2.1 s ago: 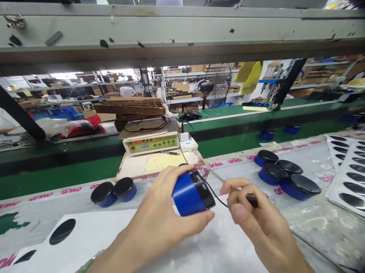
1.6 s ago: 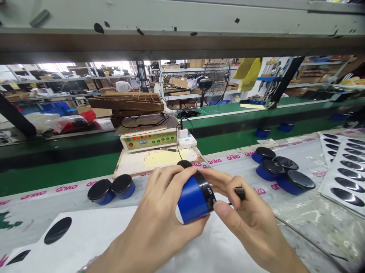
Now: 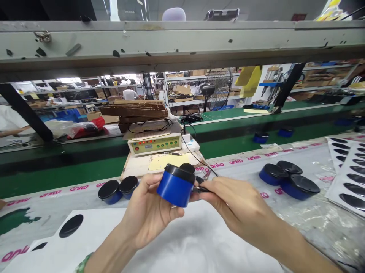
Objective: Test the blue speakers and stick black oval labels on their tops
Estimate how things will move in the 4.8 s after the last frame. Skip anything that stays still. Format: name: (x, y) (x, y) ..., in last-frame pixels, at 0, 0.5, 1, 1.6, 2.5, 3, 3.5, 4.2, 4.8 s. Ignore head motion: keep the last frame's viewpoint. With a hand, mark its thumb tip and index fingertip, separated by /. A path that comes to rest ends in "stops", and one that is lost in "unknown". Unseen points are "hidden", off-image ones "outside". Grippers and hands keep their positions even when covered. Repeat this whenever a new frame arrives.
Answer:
blue speaker with black top: (176, 186) (180, 194) (192, 195) (191, 199) (184, 201) hidden hidden hidden hidden
blue speaker with black top: (273, 174) (273, 174) (273, 174) (273, 174) (271, 171) (196, 202) (161, 205) (173, 203) (180, 208)
black test cable with plug: (201, 189) (203, 191) (209, 184) (211, 197) (262, 184) (238, 193) (203, 207) (204, 192) (206, 197)
left hand: (167, 173)/(184, 174) (178, 177)/(188, 174) (198, 213)/(210, 197) (191, 215)/(206, 211) (186, 197)/(188, 179) (202, 205)/(201, 169) (155, 176)/(180, 183) (191, 218)/(180, 181) (186, 228)/(201, 233)
right hand: (205, 195)/(198, 193) (207, 195)/(205, 198) (210, 199)/(203, 207) (206, 208)/(206, 218) (261, 170)/(268, 166) (211, 211)/(230, 197) (200, 219)/(208, 228) (202, 203)/(198, 212) (204, 213)/(198, 221)

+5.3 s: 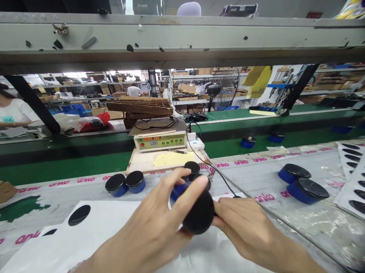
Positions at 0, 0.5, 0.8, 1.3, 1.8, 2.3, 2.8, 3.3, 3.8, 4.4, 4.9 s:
blue speaker with black top: (194, 207) (223, 176) (220, 175) stops
blue speaker with black top: (179, 177) (179, 177) (179, 177) (179, 177) (179, 177) (167, 175) (160, 189) (137, 194) (122, 197) (119, 200) (115, 202)
blue speaker with black top: (192, 168) (192, 168) (192, 168) (192, 168) (192, 168) (192, 168) (192, 168) (189, 171) (160, 177) (136, 190) (134, 189)
black test cable with plug: (234, 197) (264, 167) (247, 178) (261, 177) stops
left hand: (186, 216)/(204, 187) (230, 192)/(224, 167) (229, 190)/(220, 167) (140, 187)/(136, 172) (149, 182)/(155, 167) (174, 184)/(164, 155) (169, 195)/(159, 164) (134, 200)/(137, 168) (123, 204)/(124, 186) (120, 205)/(117, 189) outside
right hand: (211, 215)/(211, 226) (258, 150)/(258, 157) (252, 193)/(242, 179) (224, 249)/(209, 219) (183, 208)/(178, 187) (182, 171)/(178, 156) (162, 185)/(150, 173) (183, 169)/(184, 163) (165, 179)/(160, 168) (127, 189)/(128, 184) outside/(151, 261)

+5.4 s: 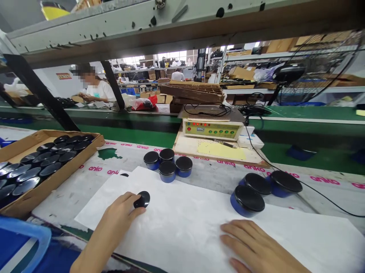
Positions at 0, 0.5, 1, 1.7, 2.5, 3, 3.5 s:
blue speaker with black top: (184, 166) (184, 166) (184, 166) (184, 166) (200, 209) (199, 239) (200, 238)
black oval label: (141, 199) (146, 191) (145, 193) (138, 184) (180, 217) (207, 237) (202, 234)
left hand: (141, 206)/(142, 200) (142, 202)/(146, 199) (134, 189)/(134, 184) (118, 193)/(122, 181) (203, 216)/(199, 185) (214, 268)/(190, 204) (211, 263)/(191, 207)
right hand: (222, 261)/(206, 238) (183, 253)/(172, 235) (185, 249)/(172, 236) (186, 222)/(175, 212) unknown

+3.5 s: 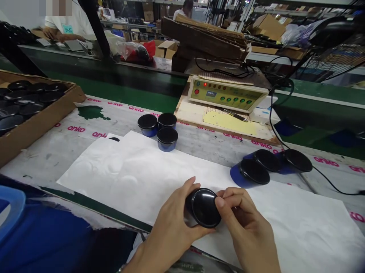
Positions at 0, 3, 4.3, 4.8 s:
blue speaker with black top: (201, 208) (196, 53) stops
blue speaker with black top: hidden (327, 122) (327, 122) (308, 122)
white sheet of black oval labels: hidden outside (214, 186) (214, 186)
left hand: (209, 228)/(193, 178) (181, 180)/(168, 169) unknown
right hand: (217, 199)/(221, 212) (251, 206)/(237, 186) (299, 133)/(294, 125) (307, 119)/(313, 115)

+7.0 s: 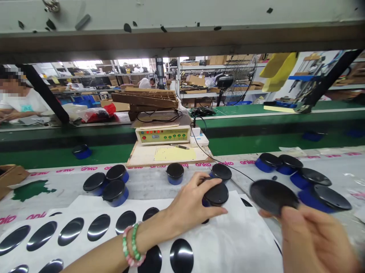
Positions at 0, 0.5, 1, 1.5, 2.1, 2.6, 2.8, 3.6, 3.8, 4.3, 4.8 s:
blue speaker with black top: (215, 195) (201, 184) (234, 209) (217, 231) (135, 174) stops
blue speaker with black top: (221, 174) (221, 174) (221, 174) (221, 174) (221, 174) (210, 186) (216, 207) (190, 206) (191, 214) (178, 230) (179, 231)
black oval label: (274, 196) (214, 157) (230, 173) (191, 198) (192, 166) (212, 151) (221, 160) (206, 176) (198, 192) (175, 218) (154, 215)
left hand: (224, 211)/(219, 179) (201, 195)/(208, 176) (230, 213)/(236, 184) (199, 234)/(215, 205) (144, 172)/(143, 162) (215, 208)/(215, 178) (220, 214)/(213, 184) (170, 195)/(180, 208) (178, 211)/(187, 202) (181, 253)/(176, 205) (180, 253)/(177, 208)
right hand: (286, 210)/(290, 204) (216, 157)/(217, 156) (248, 173)/(246, 177) (223, 193)/(222, 197) (202, 165)/(202, 168) (225, 150)/(225, 157) (240, 161)/(237, 167) (226, 174)/(217, 179) (221, 187)/(211, 197) (204, 215)/(202, 226) (188, 218)/(191, 232)

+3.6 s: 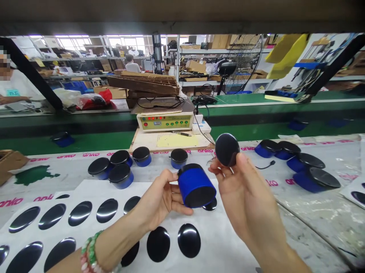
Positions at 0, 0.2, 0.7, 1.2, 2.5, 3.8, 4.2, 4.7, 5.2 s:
blue speaker with black top: (142, 156) (142, 156) (142, 156) (142, 156) (144, 150) (175, 203) (171, 207) stops
blue speaker with black top: (197, 186) (198, 192) (182, 205) (180, 204) hidden (104, 142) stops
black oval label: (227, 149) (224, 164) (201, 201) (186, 205) hidden hidden hidden hidden hidden
black oval label: (210, 205) (210, 205) (210, 205) (210, 205) (209, 200) (246, 201) (192, 211) (187, 212) (186, 212)
left hand: (179, 175)/(190, 187) (189, 189)/(195, 181) (188, 226)/(181, 187) (187, 226)/(182, 189) (150, 157)/(155, 146) (181, 223)/(172, 179) (184, 231)/(176, 181) stops
right hand: (239, 152)/(230, 157) (233, 165)/(223, 174) (210, 193)/(207, 203) (195, 196)/(197, 208) (210, 206)/(211, 195) (239, 196)/(248, 189) (190, 193)/(197, 207) (186, 197)/(191, 209) (186, 198)/(190, 206)

